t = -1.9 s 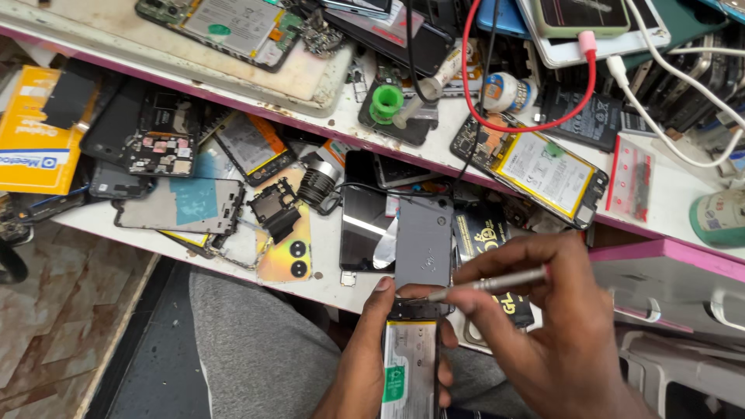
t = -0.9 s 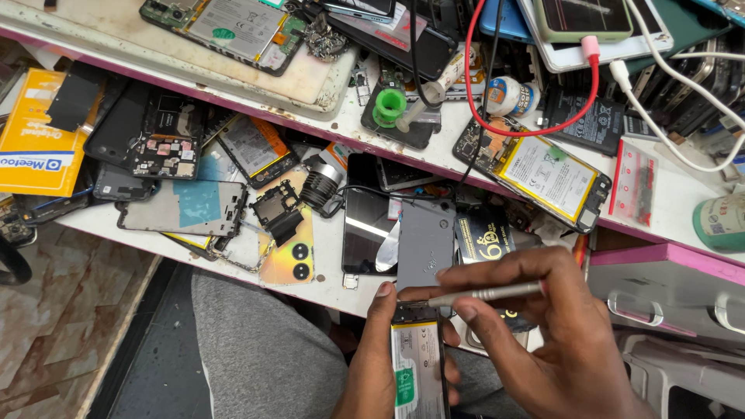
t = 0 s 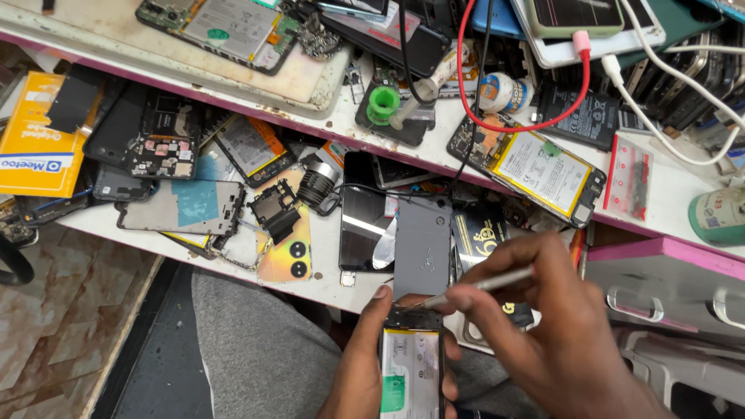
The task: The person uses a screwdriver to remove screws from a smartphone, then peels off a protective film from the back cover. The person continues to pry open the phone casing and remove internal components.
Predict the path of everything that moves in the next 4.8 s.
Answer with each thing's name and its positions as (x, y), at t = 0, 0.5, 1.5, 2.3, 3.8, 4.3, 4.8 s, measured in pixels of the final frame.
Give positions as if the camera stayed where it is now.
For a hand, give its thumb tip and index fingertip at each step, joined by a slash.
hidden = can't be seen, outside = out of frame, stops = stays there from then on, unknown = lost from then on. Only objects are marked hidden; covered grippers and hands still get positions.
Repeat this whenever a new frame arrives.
opened smartphone with exposed battery: (411, 370) (416, 375) (392, 362) (370, 366) (373, 375) (378, 376) (383, 374)
silver precision screwdriver: (477, 287) (479, 311) (467, 348) (449, 343) (435, 310) (432, 312) (438, 306)
left hand: (378, 291)/(442, 305) (384, 296)/(452, 313) (367, 325)/(410, 300) (331, 309)/(389, 307) (346, 289)/(394, 320) (349, 292)/(404, 314) (353, 292)/(409, 315)
right hand: (464, 292)/(498, 263) (468, 321)/(510, 302) (485, 343)/(499, 378) (446, 361)/(441, 346) (423, 323)/(425, 313) (431, 330)/(421, 313) (429, 322)/(425, 304)

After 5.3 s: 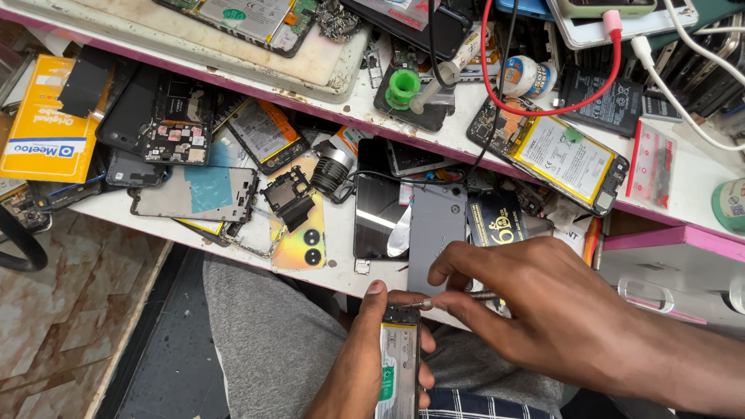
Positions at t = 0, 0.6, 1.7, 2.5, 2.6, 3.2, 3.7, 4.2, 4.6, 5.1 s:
opened smartphone with exposed battery: (398, 367) (425, 346) (430, 338) (389, 333) (379, 335) (376, 341) (392, 341) (431, 352) stops
silver precision screwdriver: (463, 298) (492, 269) (492, 268) (536, 327) (537, 325) (538, 318) (539, 309) (531, 313) (526, 308) (516, 305)
left hand: (372, 286)/(423, 309) (409, 256)/(453, 288) (406, 246)/(450, 246) (352, 242)/(422, 250) (340, 244)/(411, 252) (330, 255)/(400, 258) (340, 255)/(417, 257) (385, 263)/(459, 272) (391, 265)/(461, 273) (386, 269)/(457, 275)
right hand: (452, 305)/(442, 276) (481, 288)/(478, 265) (477, 273)/(466, 253) (522, 339)/(514, 326) (502, 337)/(493, 327) (467, 326)/(465, 302) (522, 314)/(549, 316) (509, 312)/(544, 311) (505, 306)/(540, 304) (487, 308)/(520, 312)

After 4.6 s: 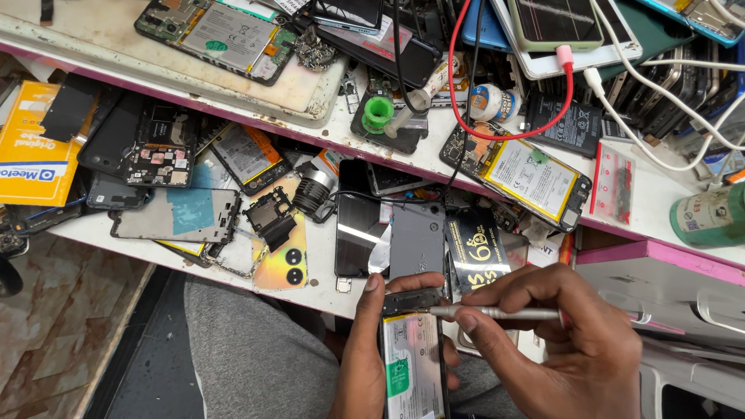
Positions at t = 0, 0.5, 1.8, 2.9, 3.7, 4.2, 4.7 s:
silver precision screwdriver: (495, 313) (485, 311) (470, 306) (474, 294) (459, 285) (460, 270) (459, 266)
right hand: (475, 313)/(507, 309) (458, 315)/(489, 318) (471, 323)/(486, 320) (461, 305)/(474, 298) (453, 312)/(467, 278) (442, 293)/(460, 253) (451, 269)/(464, 248)

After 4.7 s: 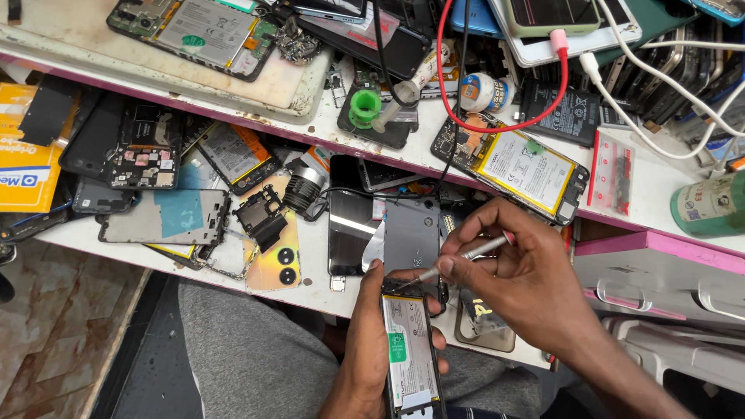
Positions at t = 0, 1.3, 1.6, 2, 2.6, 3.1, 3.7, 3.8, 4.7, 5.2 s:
opened smartphone with exposed battery: (411, 354) (404, 358) (416, 365) (417, 368) (413, 373) (410, 372) (404, 368) (402, 367) (398, 367) (396, 366)
silver precision screwdriver: (459, 261) (501, 242) (472, 283) (468, 295) (470, 308) (460, 301) (462, 301) (459, 302) (453, 281) (452, 298)
left hand: (370, 267)/(425, 278) (367, 278)/(421, 272) (375, 287)/(444, 294) (376, 287)/(443, 299) (363, 293)/(437, 307) (368, 286)/(440, 310) (365, 275)/(431, 301) (364, 274)/(428, 299) (354, 275)/(423, 297) (358, 275)/(418, 293)
right hand: (451, 264)/(463, 242) (478, 247)/(492, 232) (446, 291)/(458, 276) (443, 302)/(454, 286) (442, 313)/(450, 298) (447, 316)/(447, 289) (447, 315)/(469, 310) (452, 316)/(464, 313) (427, 301)/(452, 269) (435, 312)/(457, 308)

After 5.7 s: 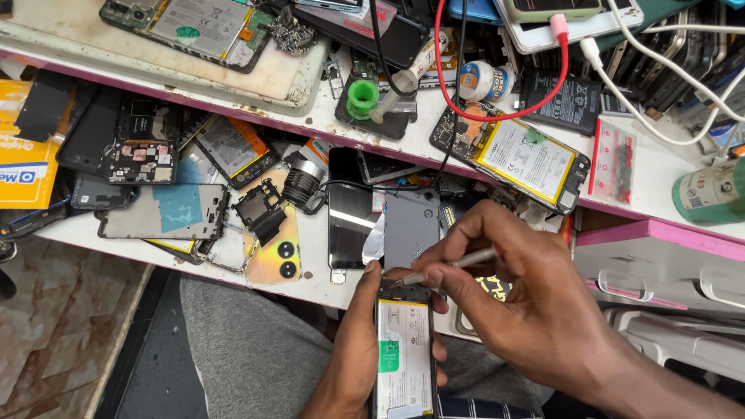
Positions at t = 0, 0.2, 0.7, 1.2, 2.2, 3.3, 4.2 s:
opened smartphone with exposed battery: (405, 355) (399, 356) (404, 352) (410, 351) (415, 347) (399, 338) (339, 343)
silver precision screwdriver: (448, 267) (442, 274) (441, 263) (456, 258) (475, 248) (505, 226) (548, 294)
left hand: (368, 265)/(433, 280) (360, 269)/(425, 285) (364, 262)/(427, 277) (375, 258)/(430, 279) (380, 260)/(440, 278) (356, 258)/(420, 256) (273, 290)/(338, 263)
right hand: (436, 275)/(455, 264) (444, 294)/(449, 273) (444, 280)/(456, 261) (455, 277)/(462, 253) (474, 259)/(487, 239) (496, 223)/(503, 205) (538, 296)/(552, 264)

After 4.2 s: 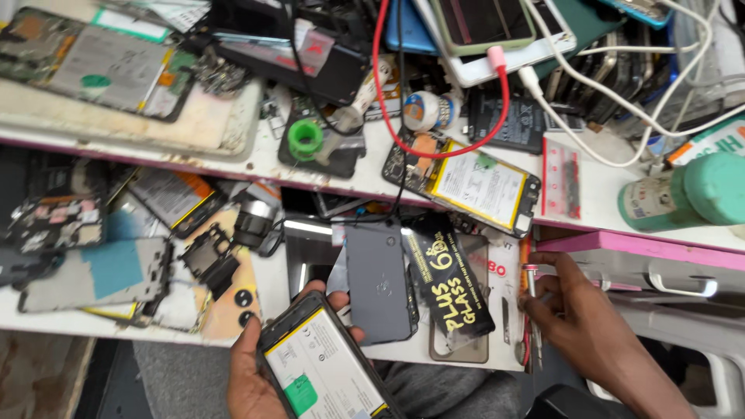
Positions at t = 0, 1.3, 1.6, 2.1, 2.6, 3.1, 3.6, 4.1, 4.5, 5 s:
opened smartphone with exposed battery: (326, 370) (425, 362) (404, 362) (416, 375) (358, 394) outside (378, 388) (436, 374) (434, 371) (370, 382)
silver precision screwdriver: (532, 297) (549, 280) stops
left hand: (251, 320)/(319, 284) (399, 301)/(433, 297) (313, 328)/(382, 313) (359, 351)/(383, 321) (323, 394)/(303, 352) outside (336, 345)/(355, 331) (350, 412)/(379, 316) (454, 397)/(372, 305) (385, 381)/(361, 327)
right hand: (523, 300)/(534, 266) (464, 403)/(450, 377) (453, 382)/(456, 368) outside/(468, 330) outside/(436, 385) (495, 339)/(489, 323) (513, 325)/(508, 311) (472, 354)/(445, 354) (451, 384)/(413, 386) (493, 345)/(493, 330)

